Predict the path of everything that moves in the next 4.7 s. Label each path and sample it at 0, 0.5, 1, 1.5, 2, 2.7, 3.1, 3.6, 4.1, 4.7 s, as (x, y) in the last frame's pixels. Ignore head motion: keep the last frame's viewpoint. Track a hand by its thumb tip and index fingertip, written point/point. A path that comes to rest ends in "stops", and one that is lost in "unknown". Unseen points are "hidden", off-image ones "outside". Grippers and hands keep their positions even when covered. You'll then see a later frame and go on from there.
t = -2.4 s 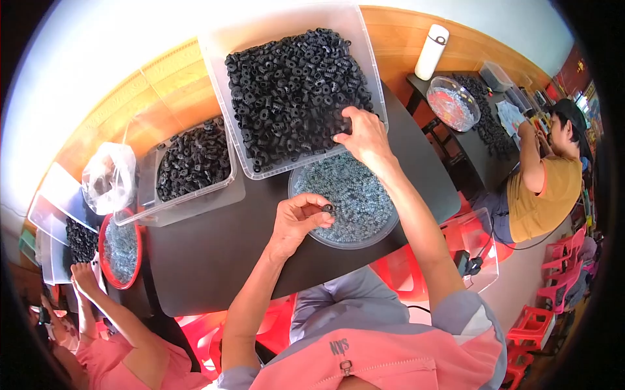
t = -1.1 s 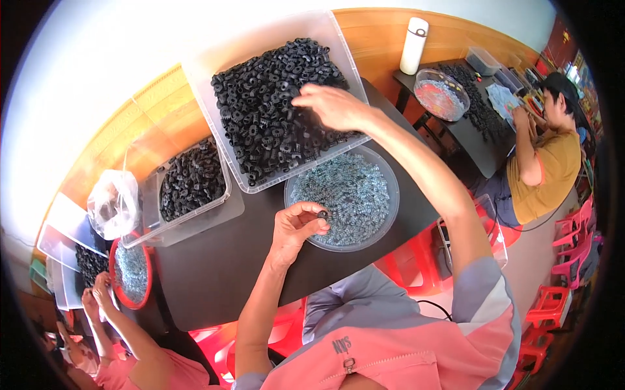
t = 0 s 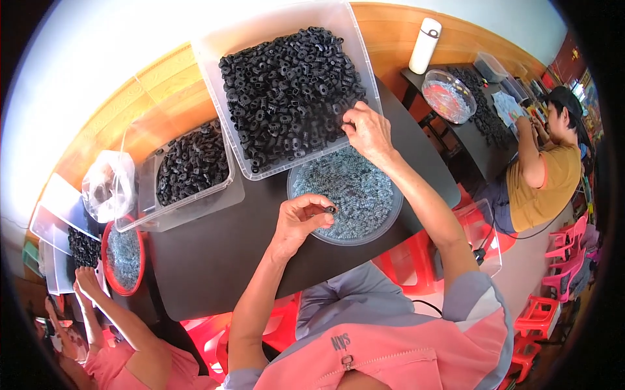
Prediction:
black plastic cord lock housing: (330, 210) (329, 205) (327, 204) (325, 203) (317, 199) (316, 199) (321, 197) (326, 203) (325, 201) hidden
small black plastic plunger: hidden (342, 187) (336, 200) (332, 200) (324, 195) hidden hidden hidden hidden hidden
left hand: (330, 216)/(329, 205) (329, 210)/(329, 199) (327, 208)/(328, 199) (328, 207)/(328, 200) (321, 201)/(320, 197) (317, 201)/(315, 198) (319, 201)/(319, 197) (322, 206)/(326, 206) (320, 204)/(324, 205) (202, 160)/(176, 139)
right hand: (346, 125)/(349, 122) (347, 186)/(343, 183) (341, 201)/(339, 198) (337, 199)/(337, 196) (331, 199)/(330, 194) (322, 209)/(318, 191) (322, 209)/(323, 188) (327, 212)/(330, 194) (324, 212)/(332, 195) (376, 123)/(378, 116)

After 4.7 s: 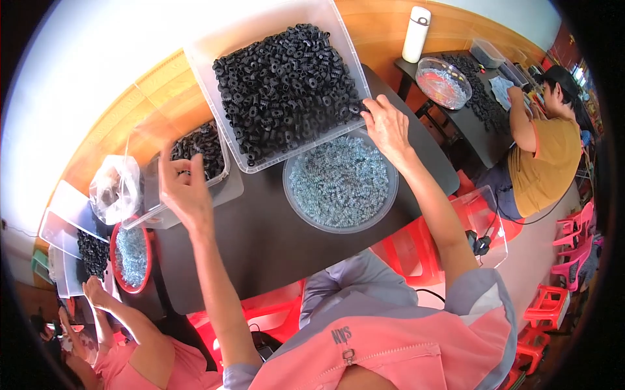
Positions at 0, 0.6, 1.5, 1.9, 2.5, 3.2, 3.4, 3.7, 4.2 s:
black plastic cord lock housing: (362, 108) (343, 168) (313, 187) (314, 189) (315, 189) (320, 192) stops
small metal spring: hidden hidden hidden hidden (345, 180) (324, 190) hidden hidden hidden
left hand: (199, 157)/(173, 138) (312, 185)/(313, 170) (313, 190)/(315, 183) (314, 191)/(316, 184) (315, 192)/(317, 183) (320, 196)/(323, 186) stops
right hand: (368, 113)/(369, 105) (343, 175)/(344, 162) (358, 201)/(359, 195) (354, 189)/(354, 182) (350, 177)/(347, 169) (328, 192)/(327, 186) (334, 173)/(334, 168) (342, 117)/(341, 113) (344, 112)/(345, 108)

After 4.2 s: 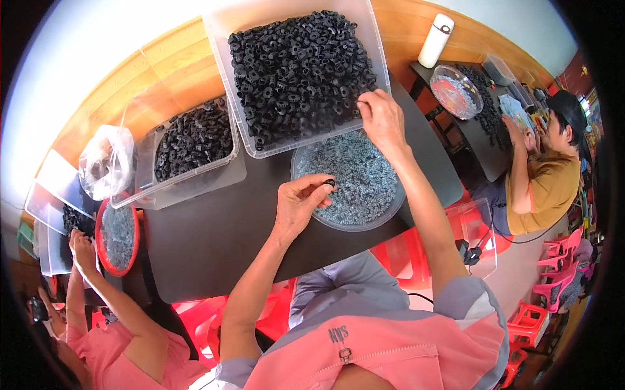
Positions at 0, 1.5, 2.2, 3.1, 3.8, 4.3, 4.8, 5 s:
small black plastic plunger: (357, 102) (338, 182) hidden hidden hidden hidden hidden hidden
black plastic cord lock housing: hidden hidden hidden hidden hidden (337, 101) (332, 176) (328, 185)
left hand: (328, 186)/(333, 179) (330, 189)/(331, 184) (323, 185)/(320, 181) (319, 182)/(318, 180) (229, 155)/(219, 133) (319, 180)/(318, 168) (332, 188)/(330, 173) (333, 191)/(332, 178)
right hand: (361, 106)/(362, 102) (340, 185)/(343, 181) (332, 189)/(330, 173) (321, 193)/(323, 163) (361, 165)/(364, 157) (337, 105)/(338, 96) (337, 176)/(338, 172) (342, 178)/(342, 174)

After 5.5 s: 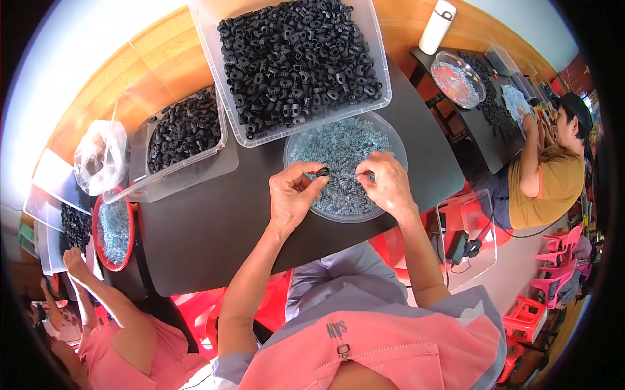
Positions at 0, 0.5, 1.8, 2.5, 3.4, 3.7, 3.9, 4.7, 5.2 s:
small metal spring: (358, 175) (339, 174) hidden hidden hidden hidden hidden hidden hidden
small black plastic plunger: hidden hidden (352, 96) (348, 138) (332, 174) (327, 174) hidden hidden hidden
right hand: (362, 177)/(363, 173) (348, 173)/(347, 167) (358, 98)/(357, 97) (353, 139)/(350, 132) (340, 172)/(338, 169) (336, 172)/(335, 170) (333, 173)/(333, 169) (326, 185)/(324, 160) (321, 184)/(321, 168)

